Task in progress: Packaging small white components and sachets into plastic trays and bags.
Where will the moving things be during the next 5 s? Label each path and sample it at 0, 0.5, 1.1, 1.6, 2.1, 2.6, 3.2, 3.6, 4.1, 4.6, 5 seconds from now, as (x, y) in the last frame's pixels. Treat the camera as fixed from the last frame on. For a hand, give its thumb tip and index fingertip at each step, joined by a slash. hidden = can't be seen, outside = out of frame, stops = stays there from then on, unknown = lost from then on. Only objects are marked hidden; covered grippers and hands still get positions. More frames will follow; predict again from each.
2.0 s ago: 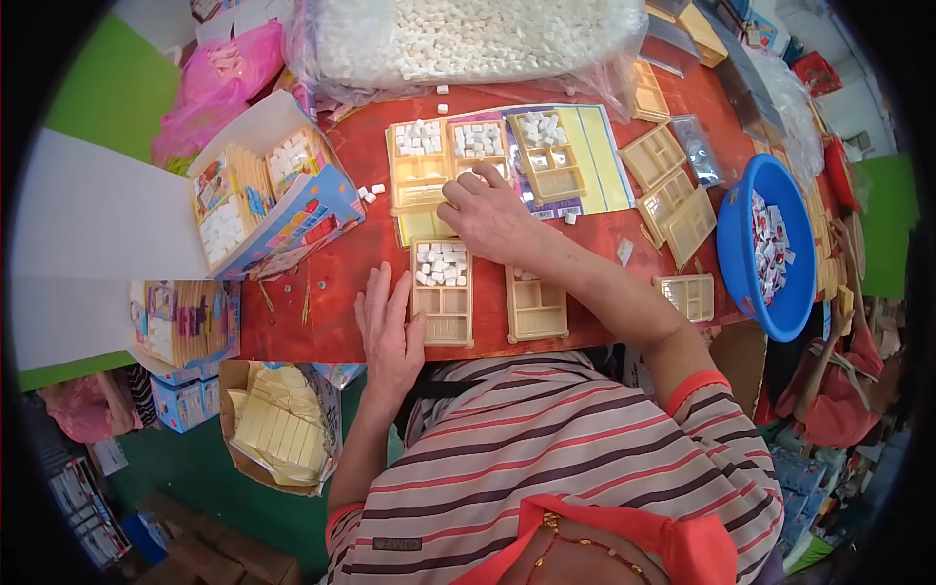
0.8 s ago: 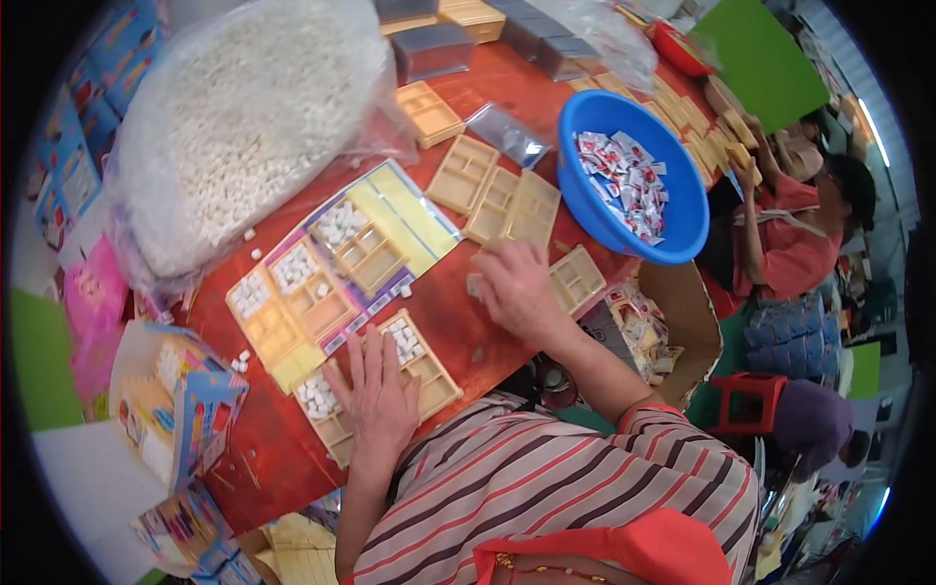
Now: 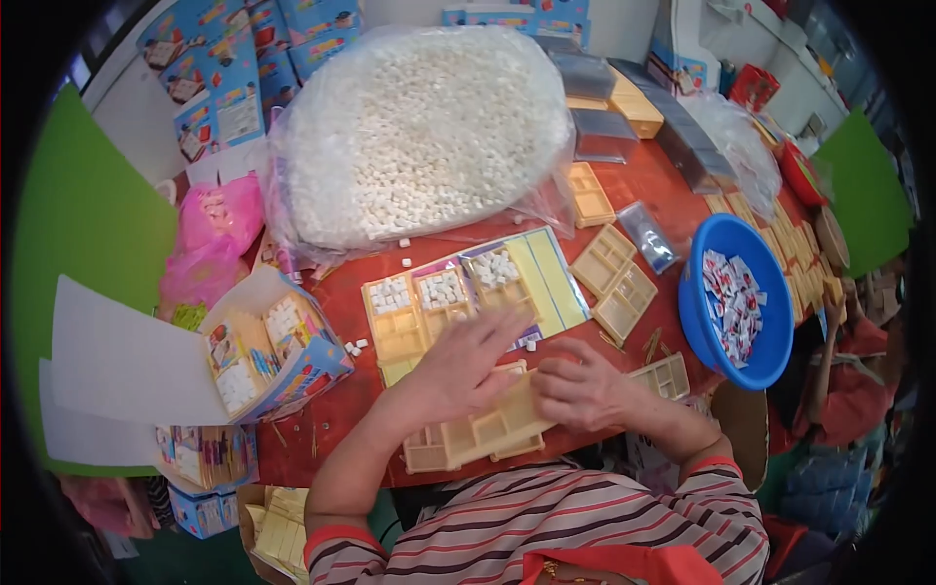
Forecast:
beige plastic compartment tray: (494, 421) (427, 347) (407, 243) (424, 226) (418, 222) (435, 232) (431, 232) (425, 243) (514, 340) (567, 390) (565, 385)
left hand: (508, 373)/(525, 316) (413, 329)/(417, 304) (386, 240)/(382, 221) (397, 211)/(391, 195) (399, 220)/(386, 194) (411, 219)/(401, 196) (412, 227)/(404, 202) (406, 245)/(400, 215) (491, 335)/(486, 293) (519, 400)/(514, 369) (510, 400)/(507, 365)
right hand: (553, 409)/(550, 399) (436, 249)/(416, 217) (398, 194)/(390, 186) (392, 205)/(380, 199) (409, 177)/(394, 166) (403, 200)/(390, 188) (411, 193)/(405, 186) (424, 174)/(423, 159) (522, 302)/(509, 273) (578, 364)/(578, 336) (550, 400)/(569, 348)

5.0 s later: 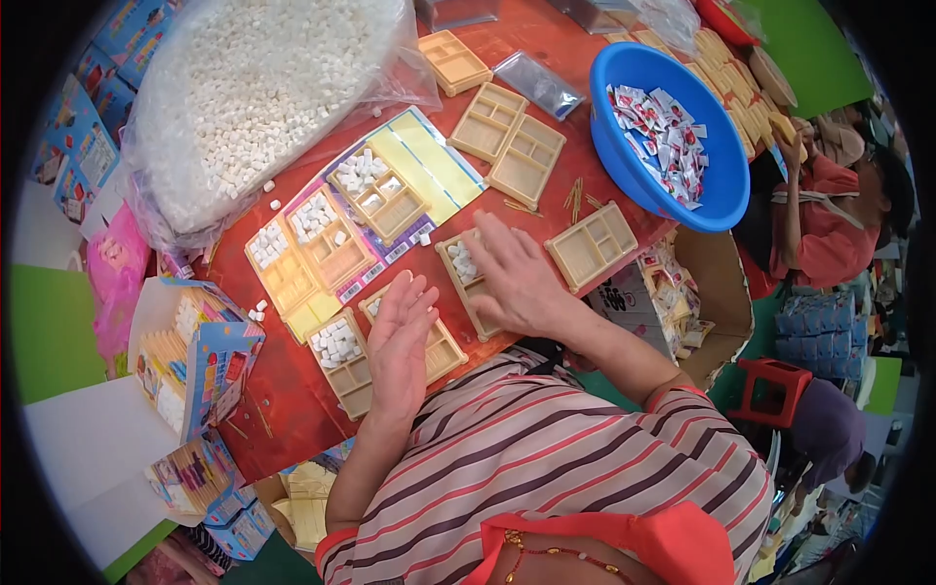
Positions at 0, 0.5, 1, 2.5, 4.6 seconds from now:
beige plastic compartment tray: (591, 246) (591, 246) (577, 254) (265, 182) (493, 260)
left hand: (418, 313)/(408, 274) (418, 320)/(405, 276) (468, 308)/(468, 274) (253, 194)/(228, 186) (437, 268)/(417, 231)
right hand: (472, 297)/(473, 233) (464, 320)/(455, 257) (578, 241)/(570, 229) (260, 121)/(245, 122) (484, 214)/(463, 187)

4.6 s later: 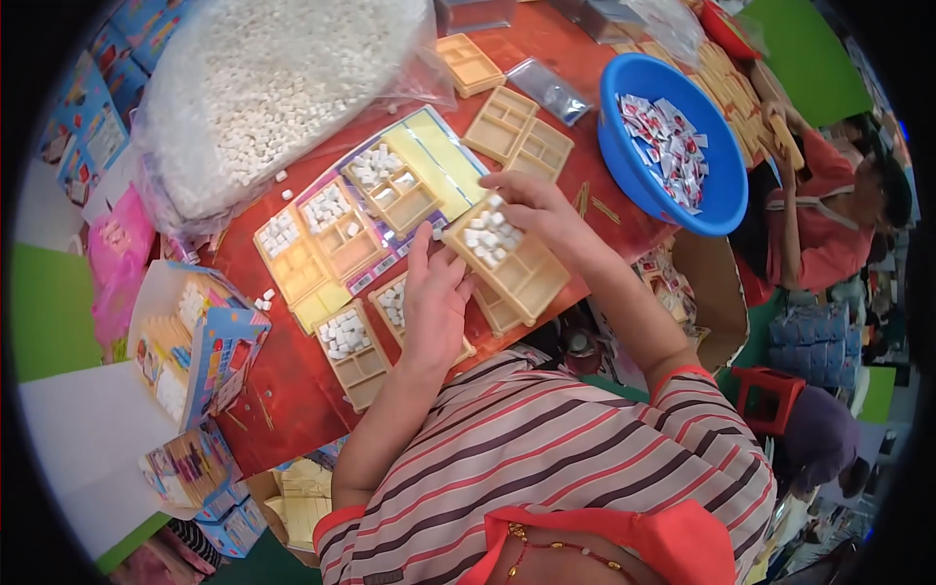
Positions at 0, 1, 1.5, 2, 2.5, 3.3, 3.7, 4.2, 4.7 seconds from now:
beige plastic compartment tray: (506, 256) (557, 263) (560, 253) (556, 260) (560, 271) (550, 260) stops
left hand: (453, 260)/(432, 225) (467, 280)/(477, 252) (326, 238)/(324, 226) (344, 230)/(338, 226) (544, 248)/(541, 245) (289, 306)/(275, 282) (279, 308)/(261, 289) (267, 296)/(263, 296) (413, 256)/(414, 240)
right hand: (499, 211)/(479, 184) (558, 263)/(555, 229) (448, 244)/(443, 238) (565, 225)/(566, 215) (568, 252)/(569, 236) (545, 283)/(545, 233) (549, 285)/(545, 237) (540, 286)/(538, 235) (562, 269)/(560, 229)

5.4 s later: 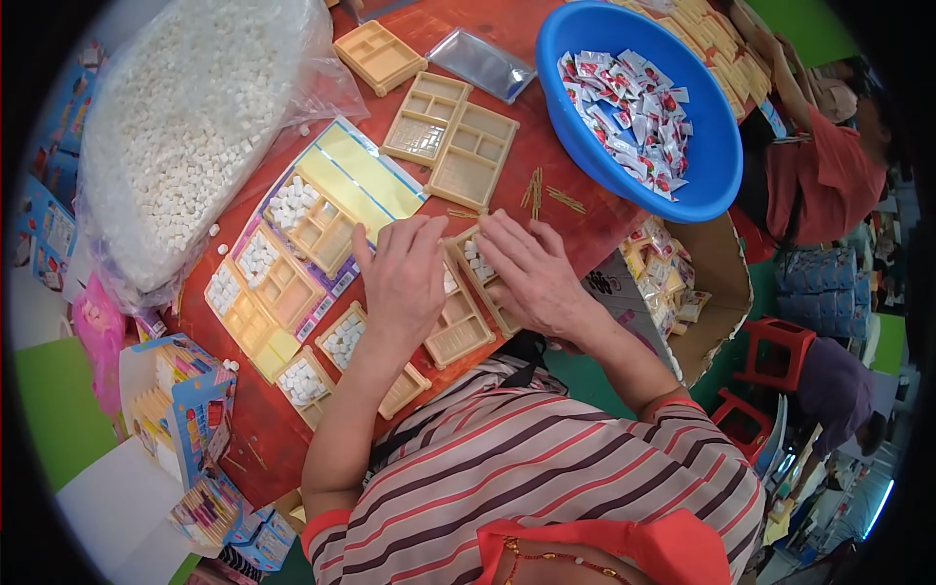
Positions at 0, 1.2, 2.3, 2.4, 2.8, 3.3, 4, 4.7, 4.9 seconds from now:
beige plastic compartment tray: (472, 155) (465, 156) (401, 217) (396, 226) (483, 316) (475, 400) (300, 447) (297, 436) (292, 435)
left hand: (440, 250)/(443, 221) (396, 292)/(399, 261) (385, 252)/(365, 193) (375, 261)/(356, 200) (460, 333)/(454, 276) (461, 403)/(468, 385) (302, 463)/(271, 437) stops
right hand: (500, 287)/(484, 239) (473, 165)/(474, 160) (604, 307)/(587, 303) (612, 325)/(601, 331) (557, 379)/(557, 379) (548, 352)/(547, 352) (554, 348)/(549, 341) (379, 423)/(358, 416) (384, 418)/(368, 410)

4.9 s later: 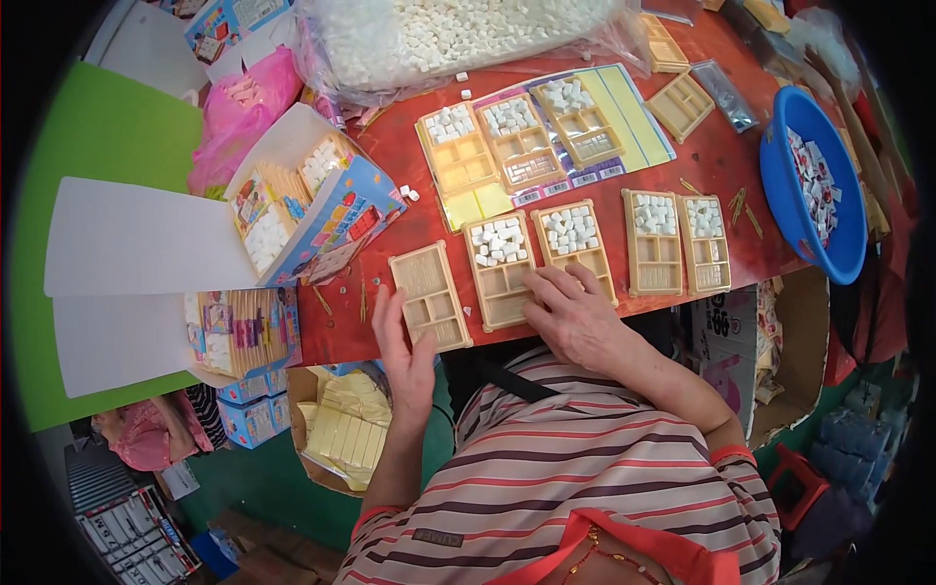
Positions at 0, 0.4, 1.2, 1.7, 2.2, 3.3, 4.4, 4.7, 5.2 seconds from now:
beige plastic compartment tray: (430, 298) (431, 302) (424, 312) (476, 217) (455, 74) (464, 55) (467, 67) (480, 92) (455, 287)
left hand: (424, 332)/(399, 291) (444, 324)/(415, 289) (412, 317)/(392, 294) (457, 227)/(459, 188) (449, 82)/(434, 55) (458, 60)/(441, 41) (462, 72)/(452, 49) (470, 101)/(463, 70) (436, 298)/(436, 254)
right hand: (544, 326)/(537, 310) (523, 259)/(513, 239) (418, 277)/(414, 264) (448, 124)/(450, 122) (465, 52)/(454, 41) (479, 20)/(468, 20) (479, 23)/(472, 21) (480, 42)/(468, 39) (449, 224)/(429, 214)

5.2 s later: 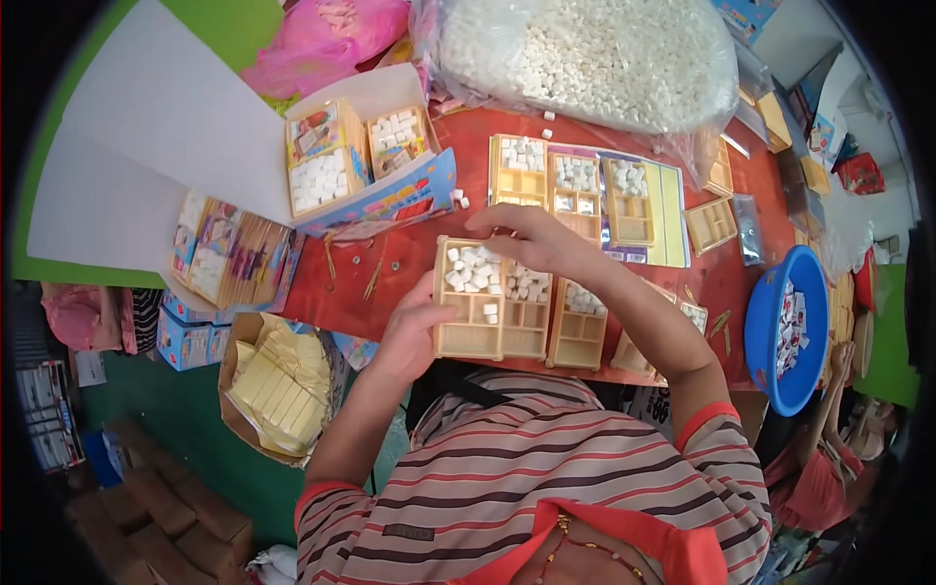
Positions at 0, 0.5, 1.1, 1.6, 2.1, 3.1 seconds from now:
beige plastic compartment tray: (469, 298) (432, 291) stops
left hand: (456, 303)/(464, 261) (397, 297)/(388, 265) (409, 282)/(402, 266) (407, 272)/(406, 254) (423, 305)/(420, 292) (448, 290)/(437, 231)
right hand: (491, 241)/(475, 223) (453, 249)/(439, 236) (458, 259)/(449, 249) (449, 302)/(449, 297) (444, 261)/(444, 254) (475, 307)/(480, 300)

